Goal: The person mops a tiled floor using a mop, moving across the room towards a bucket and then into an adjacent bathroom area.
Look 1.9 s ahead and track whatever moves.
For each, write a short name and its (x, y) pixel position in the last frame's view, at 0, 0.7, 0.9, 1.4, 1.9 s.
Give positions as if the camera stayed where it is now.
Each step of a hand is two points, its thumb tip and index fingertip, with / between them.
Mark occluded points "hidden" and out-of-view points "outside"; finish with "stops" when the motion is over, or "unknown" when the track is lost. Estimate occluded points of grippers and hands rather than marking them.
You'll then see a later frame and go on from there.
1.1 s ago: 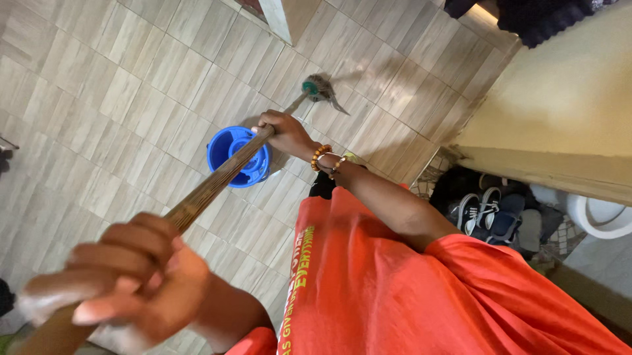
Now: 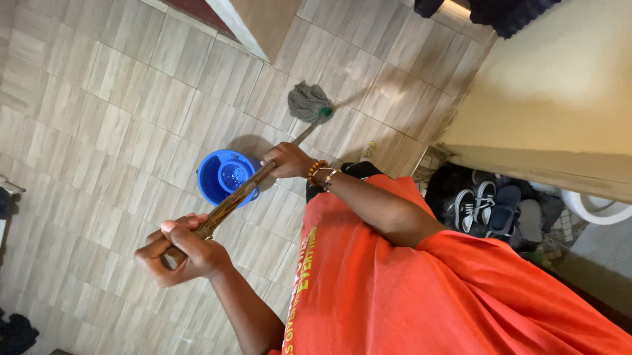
wooden-handled string mop: (262, 175) (355, 106) (375, 92) (393, 65) (370, 21)
left hand: (163, 221)/(175, 239) (300, 118)/(304, 137) (329, 93)/(327, 110) (358, 16)/(348, 38) outside
right hand: (265, 167)/(275, 167) (345, 110)/(350, 110) (364, 98)/(367, 98) (377, 71)/(383, 81) (352, 37)/(356, 52)

